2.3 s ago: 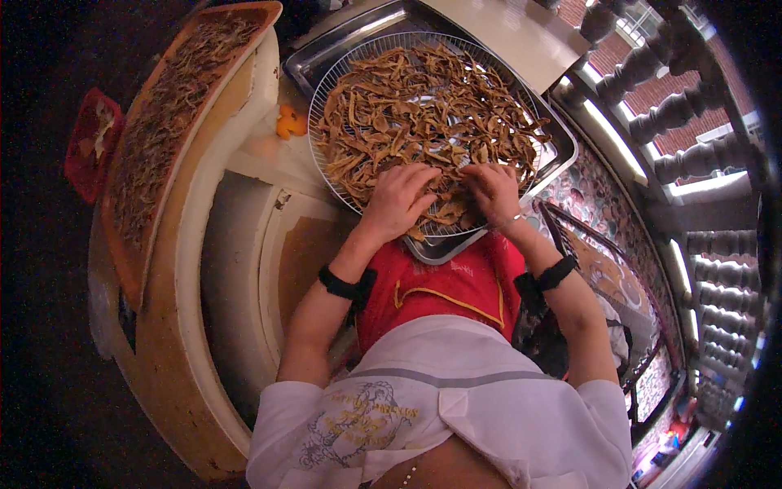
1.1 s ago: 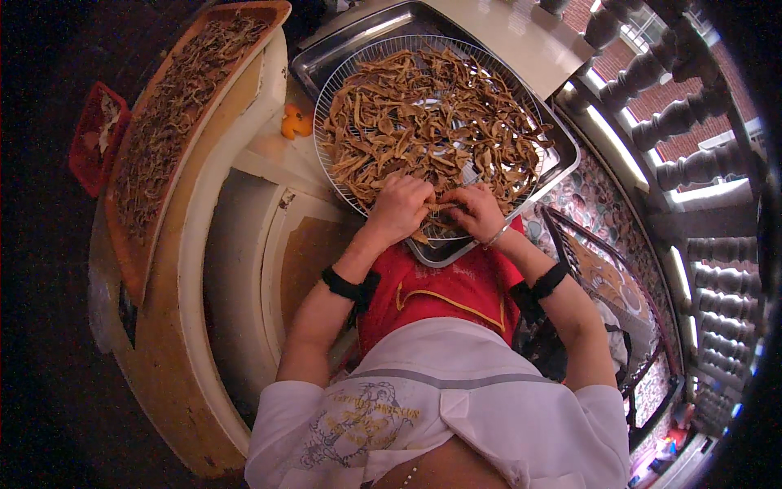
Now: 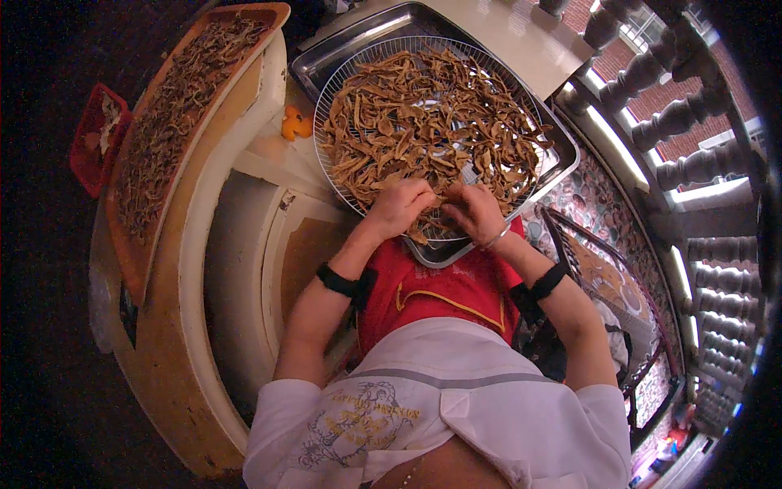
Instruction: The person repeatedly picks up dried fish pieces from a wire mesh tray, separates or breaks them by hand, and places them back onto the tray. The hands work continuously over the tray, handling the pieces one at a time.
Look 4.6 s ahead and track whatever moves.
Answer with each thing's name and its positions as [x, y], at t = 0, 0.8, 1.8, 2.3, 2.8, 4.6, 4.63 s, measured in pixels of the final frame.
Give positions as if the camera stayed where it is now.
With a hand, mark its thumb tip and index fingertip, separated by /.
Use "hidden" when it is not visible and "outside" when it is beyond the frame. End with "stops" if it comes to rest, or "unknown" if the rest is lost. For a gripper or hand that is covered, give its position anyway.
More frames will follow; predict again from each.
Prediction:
brown dried fish piece: [440, 200] [436, 198] [442, 204] [443, 201] [446, 198] [472, 178] [472, 178]
right hand: [448, 209]/[447, 192] [447, 209]/[446, 194] [448, 212]/[448, 204] [446, 210]/[449, 197] [453, 206]/[451, 194] [475, 182]/[475, 173] [474, 183]/[474, 174]

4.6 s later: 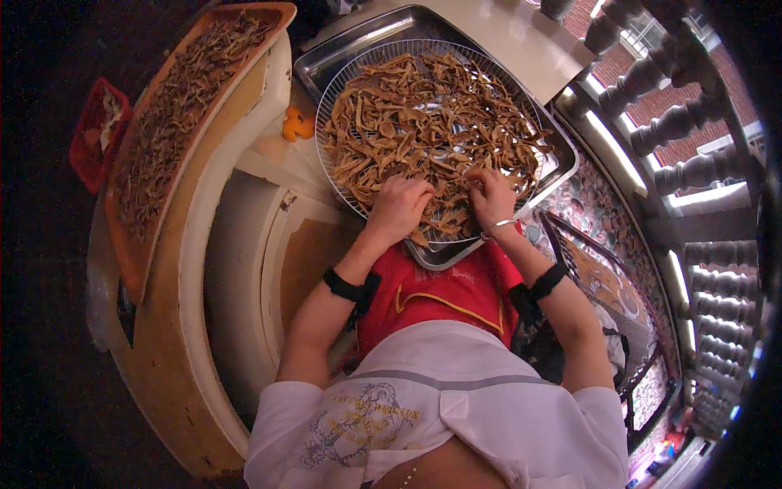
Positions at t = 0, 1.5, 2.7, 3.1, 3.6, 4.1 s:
brown dried fish piece: hidden [485, 177] [440, 198] stops
right hand: [473, 186]/[474, 177] [484, 182]/[489, 171] [442, 206]/[442, 194] [440, 210]/[439, 189] [440, 205]/[442, 190] [434, 213]/[437, 183]

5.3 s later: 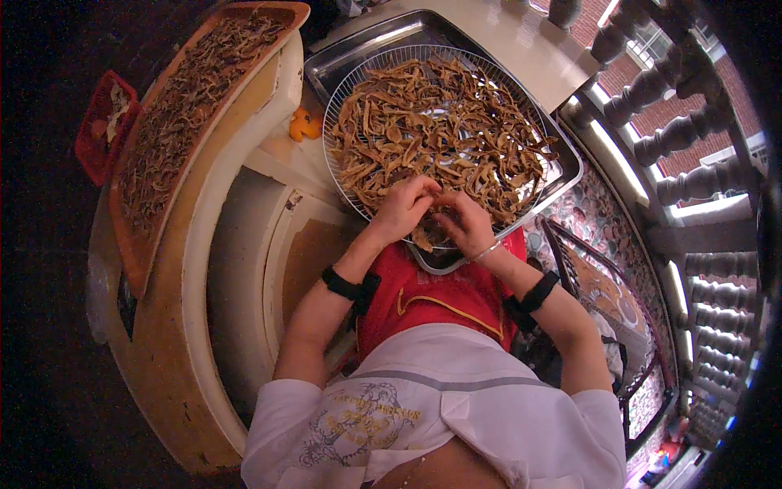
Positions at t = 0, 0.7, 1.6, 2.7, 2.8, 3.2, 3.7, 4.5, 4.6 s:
left hand: [429, 198]/[434, 187] [431, 200]/[436, 186] [433, 206]/[434, 201] [443, 221]/[435, 216] [442, 220]/[434, 215] [442, 212]/[439, 198] [440, 213]/[428, 213] [443, 215]/[438, 209] [442, 214]/[438, 206]
right hand: [439, 218]/[439, 197] [440, 213]/[444, 189] [442, 208]/[448, 196] [448, 205]/[450, 200] [447, 205]/[448, 202] [448, 203]/[451, 200] [445, 205]/[446, 205] stops

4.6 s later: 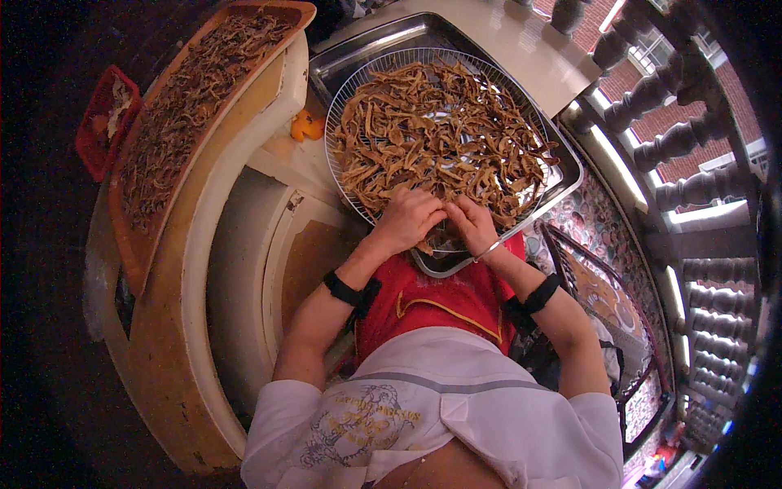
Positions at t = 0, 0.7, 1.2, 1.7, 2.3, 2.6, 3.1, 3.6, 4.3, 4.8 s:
left hand: [443, 218]/[439, 209] [436, 203]/[432, 197] [434, 196]/[430, 193] [432, 200]/[431, 201] [439, 207]/[438, 200] [439, 213]/[438, 208] [441, 206]/[437, 198] [439, 219]/[433, 212] [438, 210]/[434, 205] [439, 209]/[438, 195]
right hand: [448, 207]/[450, 211] [446, 211]/[449, 200] [449, 208]/[455, 195] [444, 211]/[445, 200] [450, 203]/[452, 201] [449, 204]/[447, 206] [454, 199]/[450, 200] [449, 206]/[445, 199] [443, 209]/[442, 193] [445, 210]/[444, 202]

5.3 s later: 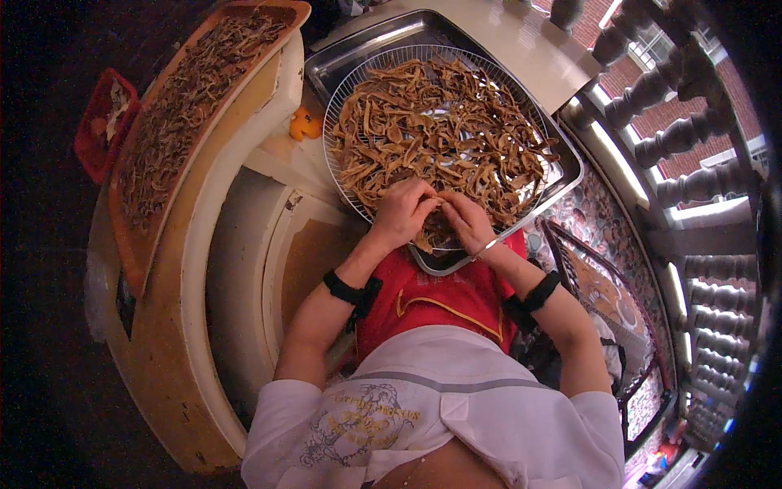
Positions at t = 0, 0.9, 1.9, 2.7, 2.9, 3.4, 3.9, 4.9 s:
left hand: [435, 202]/[429, 197] [428, 189]/[427, 187] [439, 204]/[429, 205] [444, 208]/[433, 210] [441, 215]/[428, 216] [437, 201]/[433, 195] stops

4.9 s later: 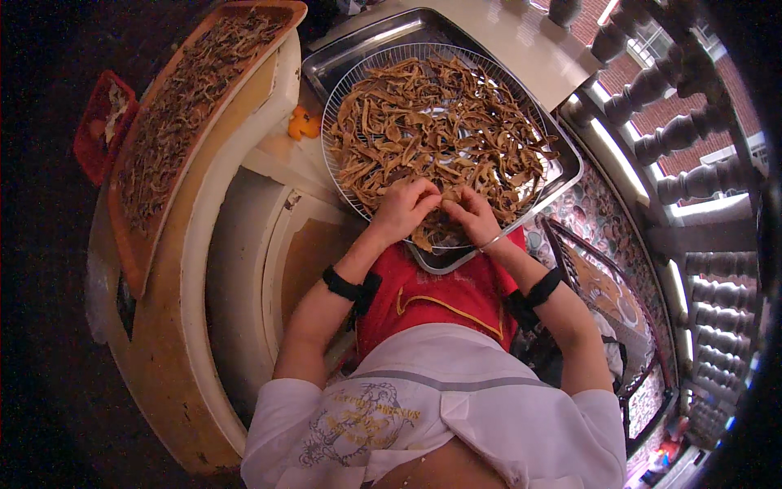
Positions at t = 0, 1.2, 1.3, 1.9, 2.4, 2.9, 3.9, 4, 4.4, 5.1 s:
brown dried fish piece: hidden hidden hidden hidden hidden [446, 146] [455, 173] [445, 184] [442, 195] [444, 195]
right hand: [444, 206]/[443, 198] [486, 162]/[488, 152] [487, 161]/[490, 150] [480, 156]/[478, 141] [451, 160]/[446, 143] [445, 157]/[444, 143] [462, 176]/[461, 175] [450, 188]/[449, 185] [452, 198]/[450, 186] [450, 198]/[451, 187]

